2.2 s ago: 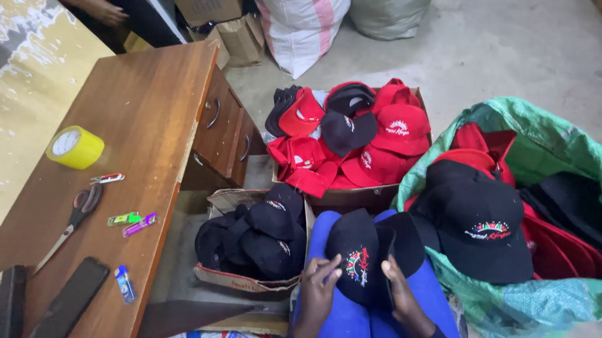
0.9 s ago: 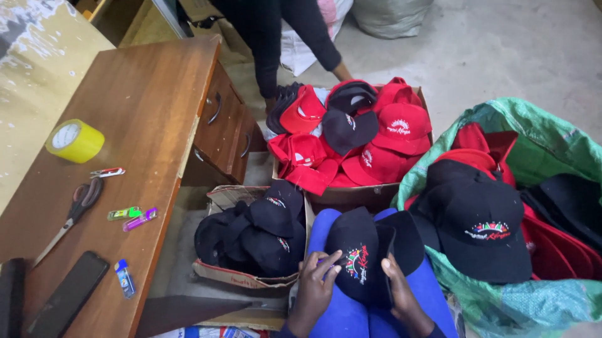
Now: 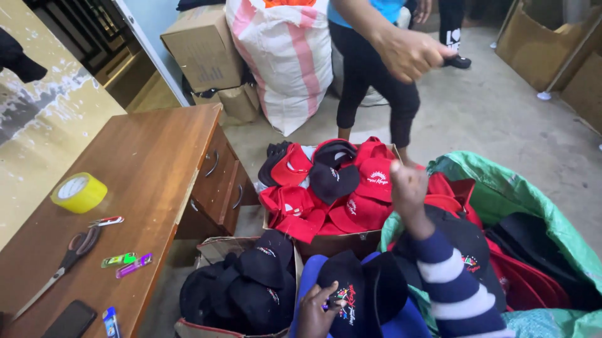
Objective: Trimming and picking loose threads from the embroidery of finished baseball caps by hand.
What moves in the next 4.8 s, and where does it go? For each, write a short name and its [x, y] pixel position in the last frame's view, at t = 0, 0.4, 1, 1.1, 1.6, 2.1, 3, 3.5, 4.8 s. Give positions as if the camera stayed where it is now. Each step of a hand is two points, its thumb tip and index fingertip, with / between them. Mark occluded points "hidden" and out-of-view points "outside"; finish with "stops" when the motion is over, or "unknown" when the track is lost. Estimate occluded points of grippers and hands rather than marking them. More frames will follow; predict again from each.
left hand: [342, 307]/[336, 286] [341, 306]/[337, 284] [333, 310]/[330, 281] [334, 314]/[334, 285] [332, 310]/[331, 293] [334, 308]/[332, 294] [330, 305]/[329, 289] [330, 305]/[331, 294] [335, 301]/[339, 288]
right hand: [392, 165]/[391, 168] [416, 156]/[419, 179] [379, 300]/[367, 299] [379, 301]/[366, 298] [376, 303]/[361, 304] [376, 300]/[360, 301] [375, 300]/[360, 296] [375, 301]/[362, 299] [369, 303]/[360, 293]

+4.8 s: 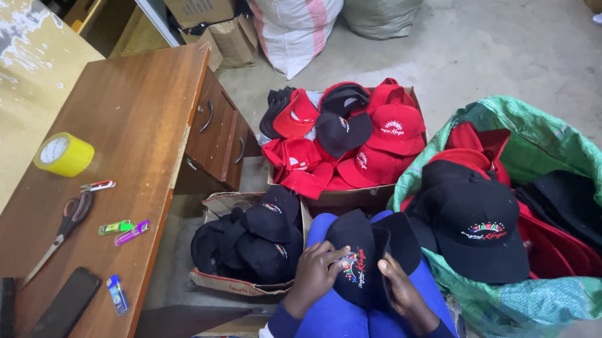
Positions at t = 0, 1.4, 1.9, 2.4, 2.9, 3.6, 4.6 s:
small purple thread snips: [337, 260] [344, 264] [358, 263] [357, 259] [354, 263] [360, 267] [358, 259]
left hand: [344, 264]/[348, 250] [349, 269]/[346, 256] [360, 270]/[354, 257] [358, 268]/[353, 255] [357, 267]/[355, 256] [361, 276]/[356, 262] [355, 265]/[354, 255]
right hand: [379, 263]/[369, 251] [380, 263]/[386, 256] [378, 264]/[372, 250] stops

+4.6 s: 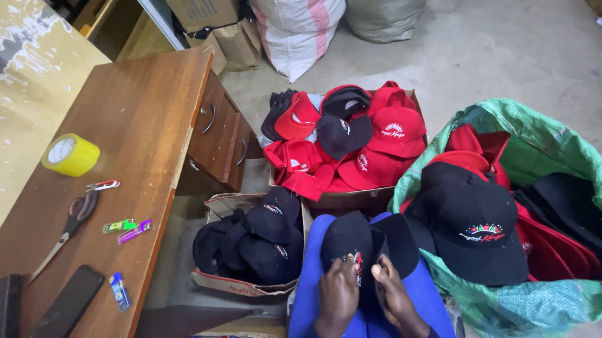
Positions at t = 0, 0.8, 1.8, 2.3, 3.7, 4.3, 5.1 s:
small purple thread snips: [355, 262] [339, 277] [344, 273] [343, 269] [351, 276] stops
left hand: [352, 268]/[351, 257] [346, 280]/[343, 265] [348, 280]/[347, 263] [350, 277]/[350, 262] [352, 282]/[354, 268] [355, 282]/[359, 264] [350, 280]/[354, 265]
right hand: [373, 270]/[368, 251] [380, 263]/[370, 246] [378, 262]/[365, 248] [378, 260]/[366, 248] [382, 263]/[366, 255] [379, 262]/[374, 269] [380, 264]/[363, 256]

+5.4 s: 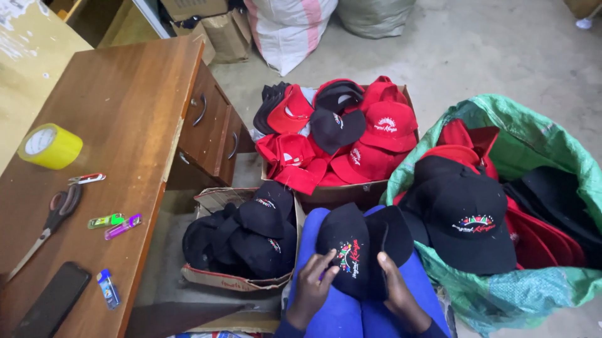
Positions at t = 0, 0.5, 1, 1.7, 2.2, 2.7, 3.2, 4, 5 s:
left hand: [336, 269]/[335, 251] [336, 281]/[335, 263] [336, 280]/[337, 263] [330, 268]/[338, 256] [330, 264]/[341, 257] [330, 263]/[343, 257] [330, 262]/[342, 257] [329, 263]/[342, 258] [335, 265]/[341, 253]
right hand: [380, 255]/[362, 246] [386, 254]/[369, 245] [380, 257]/[358, 249] [373, 246]/[358, 246] [375, 244]/[358, 249] stops

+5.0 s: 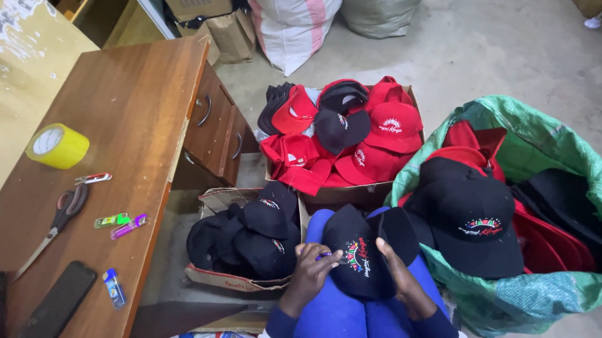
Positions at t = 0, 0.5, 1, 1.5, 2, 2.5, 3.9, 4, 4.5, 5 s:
small purple thread snips: [325, 255] [325, 257] [326, 257] [330, 272] [333, 273] [332, 278] hidden hidden hidden hidden
left hand: [336, 266]/[342, 254] [336, 264]/[343, 253] [334, 265]/[344, 252] [342, 279]/[346, 261] [342, 276]/[348, 264] [348, 283]/[348, 266] [350, 280]/[345, 264] [349, 281]/[345, 264] [354, 280]/[349, 262] [346, 280]/[343, 263]
right hand: [380, 242]/[359, 245] [380, 240]/[361, 241] [382, 240]/[364, 241] [385, 239]/[367, 234] [380, 260]/[383, 234] [388, 240]/[370, 232] [381, 256]/[382, 235] [386, 249]/[378, 235] [390, 242]/[375, 238] [391, 251]/[384, 239]

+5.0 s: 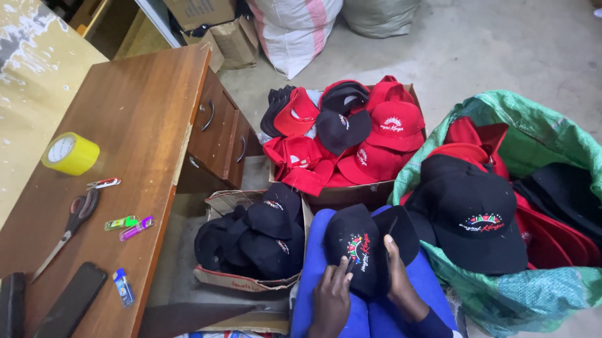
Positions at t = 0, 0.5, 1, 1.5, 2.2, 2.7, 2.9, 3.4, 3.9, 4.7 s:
black embroidered baseball cap: [357, 250] [358, 248] [359, 249] [360, 250] [358, 250] [282, 235] [314, 248] [354, 252] [350, 257] [355, 244]
left hand: [348, 277]/[346, 260] [359, 280]/[359, 262] [343, 271]/[349, 249] [340, 258]/[339, 242] [333, 257]/[328, 252] [264, 253]/[259, 264] [289, 261]/[286, 268] [322, 264]/[314, 272] [311, 235]/[313, 239] [274, 230]/[273, 221]
right hand: [393, 247]/[387, 236] [384, 258]/[387, 234] [392, 253]/[383, 241] [393, 252]/[383, 243] [396, 263]/[375, 254] [390, 247]/[381, 251] [390, 249]/[368, 251] [400, 275]/[378, 261] [370, 272]/[352, 256] [402, 262]/[384, 245]

